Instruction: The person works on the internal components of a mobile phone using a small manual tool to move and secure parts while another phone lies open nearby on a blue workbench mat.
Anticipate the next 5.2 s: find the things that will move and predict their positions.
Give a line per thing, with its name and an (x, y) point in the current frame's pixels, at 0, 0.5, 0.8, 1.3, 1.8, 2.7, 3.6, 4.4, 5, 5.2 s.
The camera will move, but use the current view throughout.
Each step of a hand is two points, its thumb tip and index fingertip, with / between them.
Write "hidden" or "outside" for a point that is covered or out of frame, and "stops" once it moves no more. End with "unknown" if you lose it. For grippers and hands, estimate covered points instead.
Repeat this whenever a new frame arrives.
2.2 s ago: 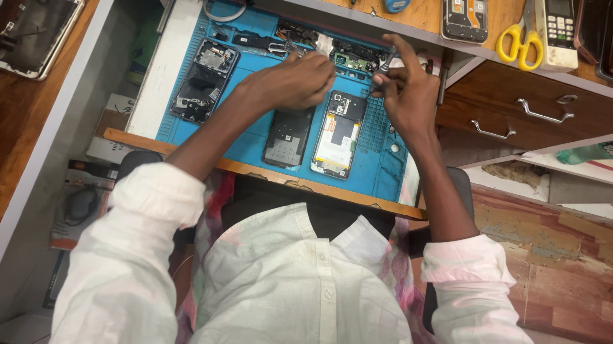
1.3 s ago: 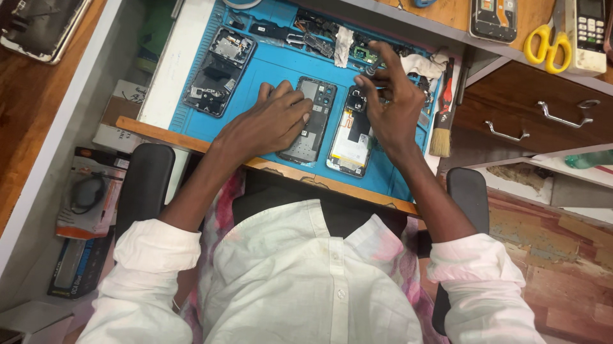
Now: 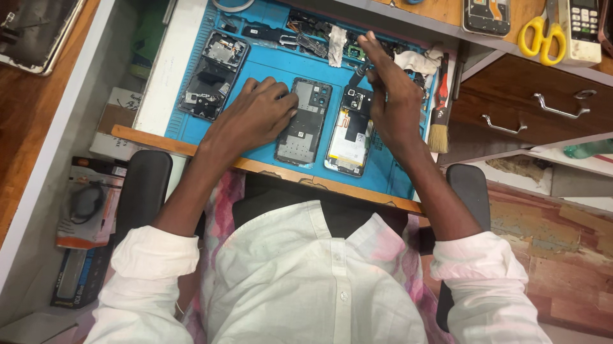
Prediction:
small silver precision screwdriver: (360, 74) (359, 72) (366, 69) (365, 71) (346, 78) (378, 65) (371, 69) (375, 66) (376, 66) (386, 63)
left hand: (293, 114)/(291, 106) (298, 117)/(300, 108) (304, 117)/(304, 107) (307, 119)/(308, 110) (315, 118)/(311, 110) (304, 124)/(292, 121) (304, 123)/(293, 119) (303, 122)/(294, 117) (316, 124)/(309, 115) (315, 122)/(310, 114)
right hand: (375, 82)/(365, 40) (353, 84)/(362, 39) (361, 75)/(385, 30) (362, 76)/(384, 32) (341, 84)/(361, 42) (368, 74)/(385, 33) (389, 76)/(374, 38) (365, 79)/(380, 35) (363, 71)/(388, 29) (375, 72)/(402, 29)

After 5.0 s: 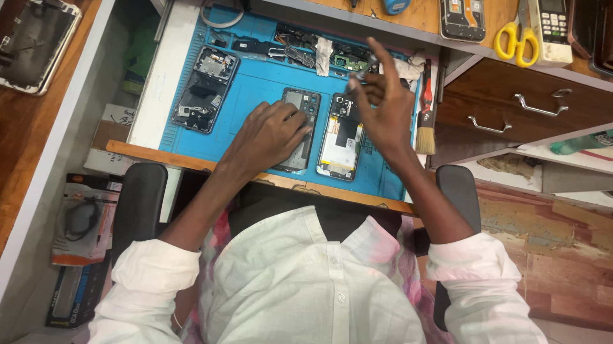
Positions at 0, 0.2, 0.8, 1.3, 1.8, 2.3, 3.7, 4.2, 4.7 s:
small silver precision screwdriver: (364, 75) (372, 71) (377, 69) (342, 88) (390, 96) (385, 97) (387, 103) (374, 115) (370, 119)
left hand: (308, 131)/(302, 123) (307, 129)/(303, 122) (307, 128)/(301, 122) (311, 128)/(305, 122) (294, 131)/(288, 127) (323, 168)/(323, 153) (327, 181)/(337, 153) (324, 129)/(323, 119) (348, 103)/(364, 90)
right hand: (352, 79)/(373, 39) (362, 80)/(386, 39) (365, 75)/(393, 37) (339, 94)/(352, 57) (371, 101)/(378, 97) (370, 107)/(373, 101) (363, 116)/(362, 101) (345, 131)/(349, 122) (340, 133)/(347, 130)

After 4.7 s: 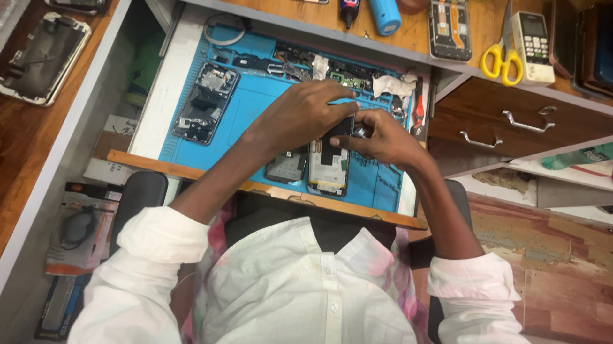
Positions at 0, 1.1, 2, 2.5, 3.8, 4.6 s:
left hand: (340, 116)/(355, 103) (347, 107)/(343, 106) (346, 106)/(346, 107) (347, 105)/(349, 98) (342, 106)/(340, 104) (342, 104)/(350, 95)

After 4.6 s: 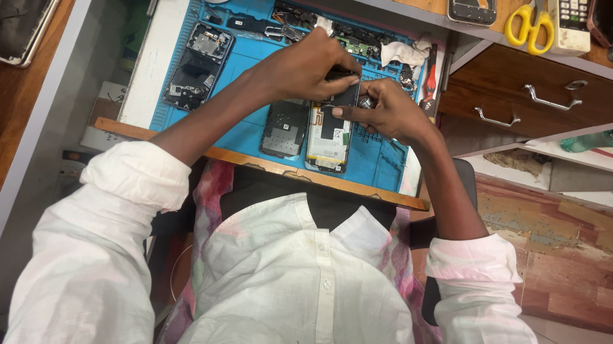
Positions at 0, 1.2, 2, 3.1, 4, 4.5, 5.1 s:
small silver precision screwdriver: (366, 102) (369, 100) (371, 101) (368, 99) (368, 101) (408, 83) (389, 74)
left hand: (350, 79)/(359, 70) (349, 79)/(361, 76) (349, 73)/(363, 65) (339, 101)/(350, 54) (359, 68)/(360, 67) (359, 102)/(370, 76) (355, 131)/(351, 106)
right hand: (335, 115)/(355, 120) (340, 116)/(366, 120) (341, 117)/(363, 122) (341, 116)/(361, 121) (339, 115)/(350, 117) (389, 84)/(394, 55) (399, 48)/(398, 32)

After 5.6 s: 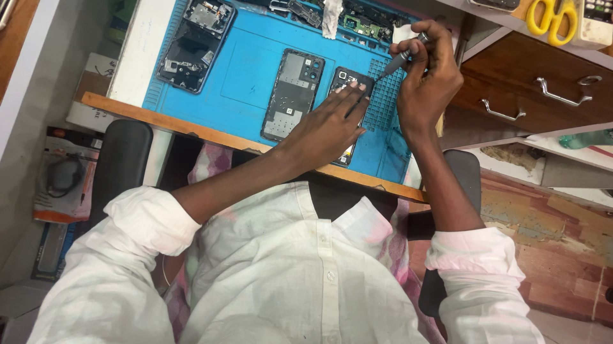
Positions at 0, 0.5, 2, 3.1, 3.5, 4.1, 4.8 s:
small silver precision screwdriver: (398, 60) (391, 62) (405, 56) (400, 57) (377, 63) (416, 66) (400, 72)
right hand: (417, 37)/(413, 26) (378, 62)/(395, 35) (404, 63)/(423, 26) (398, 61)/(418, 27) (390, 69)/(367, 36) (388, 64)/(398, 54) (372, 87)/(382, 88)

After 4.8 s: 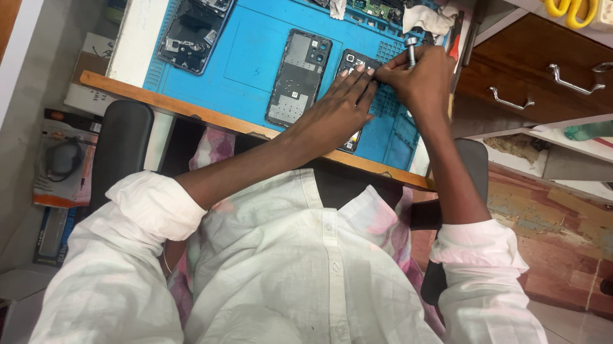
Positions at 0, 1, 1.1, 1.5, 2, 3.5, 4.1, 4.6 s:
small silver precision screwdriver: (412, 54) (405, 50) (419, 45) (425, 54) (409, 58) (408, 64) (391, 69) (402, 65)
left hand: (373, 118)/(372, 82) (374, 118)/(372, 81) (373, 117)/(373, 81) (374, 118)/(373, 83) (375, 117)/(373, 81) (372, 118)/(373, 94) stops
right hand: (382, 70)/(393, 72) (383, 69)/(395, 70) (398, 63)/(405, 67) (409, 54)/(411, 75) (390, 72)/(394, 64) (393, 74)/(398, 64) (391, 77)/(393, 60) (393, 74)/(396, 66)

